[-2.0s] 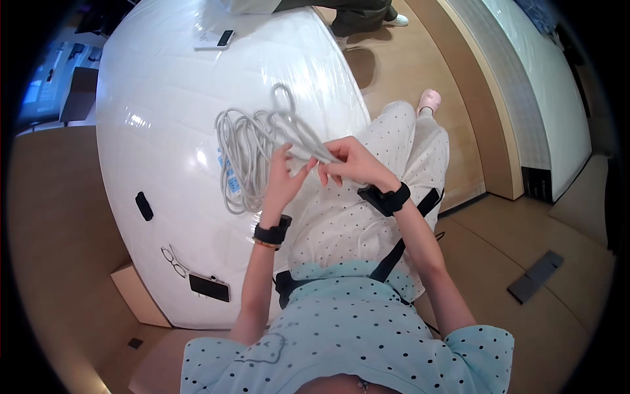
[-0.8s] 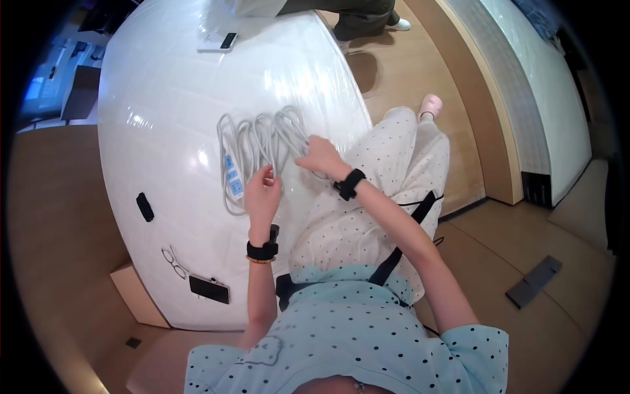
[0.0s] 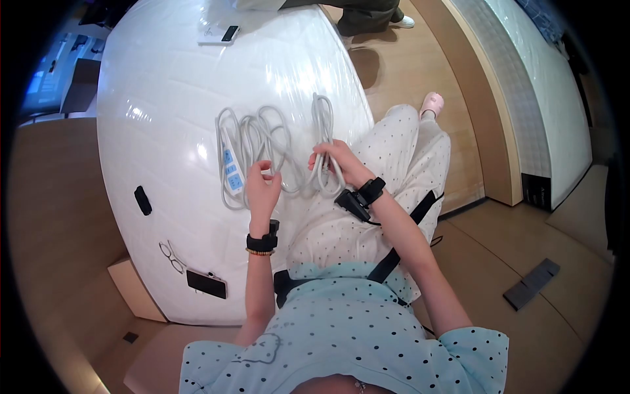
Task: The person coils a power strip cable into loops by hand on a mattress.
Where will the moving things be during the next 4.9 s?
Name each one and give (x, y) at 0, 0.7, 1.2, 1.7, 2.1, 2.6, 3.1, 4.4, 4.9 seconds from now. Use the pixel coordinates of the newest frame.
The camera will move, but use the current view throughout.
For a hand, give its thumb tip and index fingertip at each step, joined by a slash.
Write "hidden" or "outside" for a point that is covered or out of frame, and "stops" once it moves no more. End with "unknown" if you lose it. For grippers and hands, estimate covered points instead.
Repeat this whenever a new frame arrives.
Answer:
white power strip with long gray cable: (268, 151) (272, 148) (285, 149) (288, 148) (300, 147) (274, 150) (277, 149) (319, 144) (320, 142)
left hand: (277, 172)/(272, 163) (276, 162)/(274, 160) (302, 170)/(296, 161) (295, 164)/(283, 155) (306, 174)/(303, 163) (269, 175)/(264, 165) (277, 177)/(268, 175) (266, 186)/(263, 189) (286, 164)/(292, 171)
right hand: (316, 148)/(312, 157) (324, 140)/(319, 147) (319, 153)/(312, 148) (318, 155)/(307, 151) (317, 148)/(313, 151) (320, 143)/(311, 136) (314, 152)/(310, 148) stops

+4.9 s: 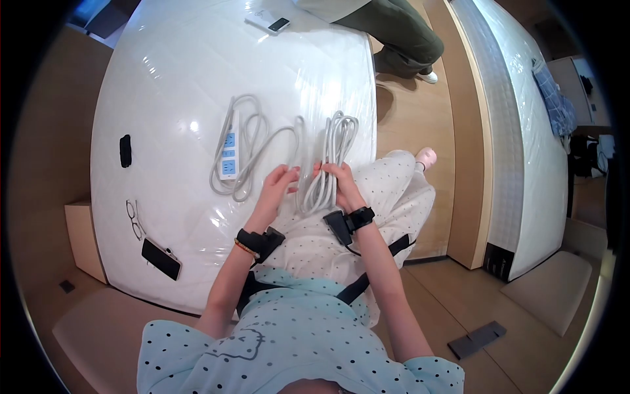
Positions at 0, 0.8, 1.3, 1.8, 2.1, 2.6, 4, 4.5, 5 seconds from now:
white power strip with long gray cable: (329, 160) (328, 157) (328, 157) (329, 157) (318, 151) (327, 153) (343, 161) (328, 154) (341, 150)
left hand: (291, 168)/(294, 177) (294, 176)/(293, 156) (285, 176)/(286, 177) (274, 161)/(275, 165) (316, 171)/(301, 150) (292, 176)/(285, 155) (274, 153)/(278, 156) (296, 171)/(294, 168) (306, 169)/(296, 149)
right hand: (324, 166)/(318, 166) (319, 162)/(317, 161) (325, 166)/(319, 165) (323, 165)/(319, 163) (319, 163)/(313, 157) (317, 168)/(315, 165) (337, 180)/(326, 159) (325, 172)/(318, 152) (338, 166)/(336, 149)

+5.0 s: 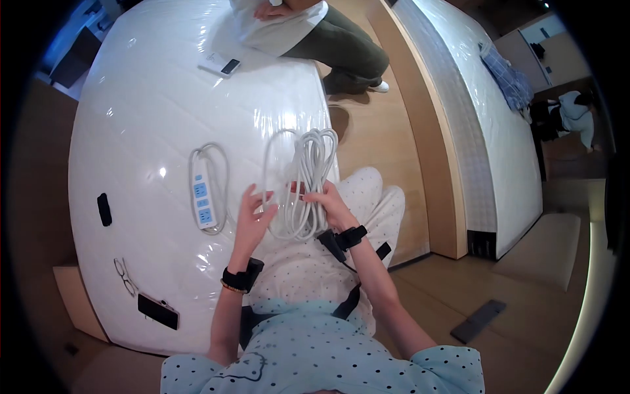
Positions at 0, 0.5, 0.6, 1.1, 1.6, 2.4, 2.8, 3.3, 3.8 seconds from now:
white power strip with long gray cable: (305, 182) (299, 185) (295, 186) (299, 198) (288, 193) (293, 193) (300, 195) (296, 199) (293, 196)
left hand: (277, 207)/(264, 189) (309, 236)/(295, 201) (304, 234)/(291, 202) (234, 208)/(240, 203) (288, 231)/(285, 226) (291, 230)/(287, 220) (262, 207)/(259, 200) (284, 224)/(284, 209) (225, 213)/(207, 201)
right hand: (306, 197)/(300, 182) (288, 199)/(289, 187) (285, 199)/(285, 189) (292, 203)/(288, 201) (279, 204)/(282, 197) (287, 203)/(288, 195) (295, 202)/(291, 201) (296, 199)/(292, 194) (288, 203)/(290, 194)

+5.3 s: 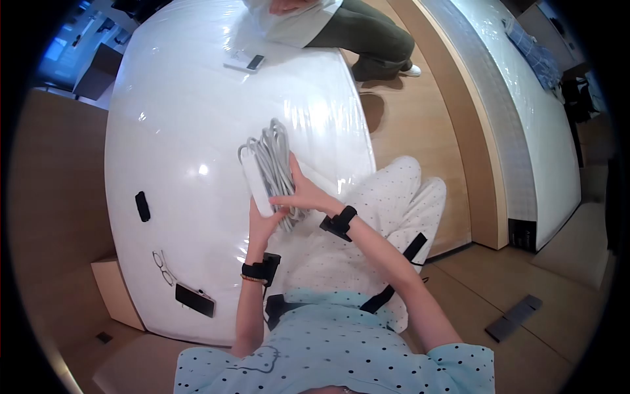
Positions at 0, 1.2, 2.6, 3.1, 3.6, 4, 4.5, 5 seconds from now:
white power strip with long gray cable: (274, 172) (277, 177) (285, 174) (283, 178) (283, 176) (285, 177) stops
left hand: (286, 208)/(266, 189) (310, 198)/(304, 184) (293, 193)/(293, 191) (321, 191)/(313, 178) (311, 193)/(317, 187) (323, 202)/(325, 192) (329, 203)/(325, 198) (337, 215)/(324, 209)
right hand: (273, 196)/(286, 153) (348, 170)/(341, 165) (332, 181)/(346, 171) (331, 191)/(328, 178) (333, 187)/(322, 184) (336, 191)/(327, 181) (326, 215)/(322, 191) (342, 171)/(357, 146)

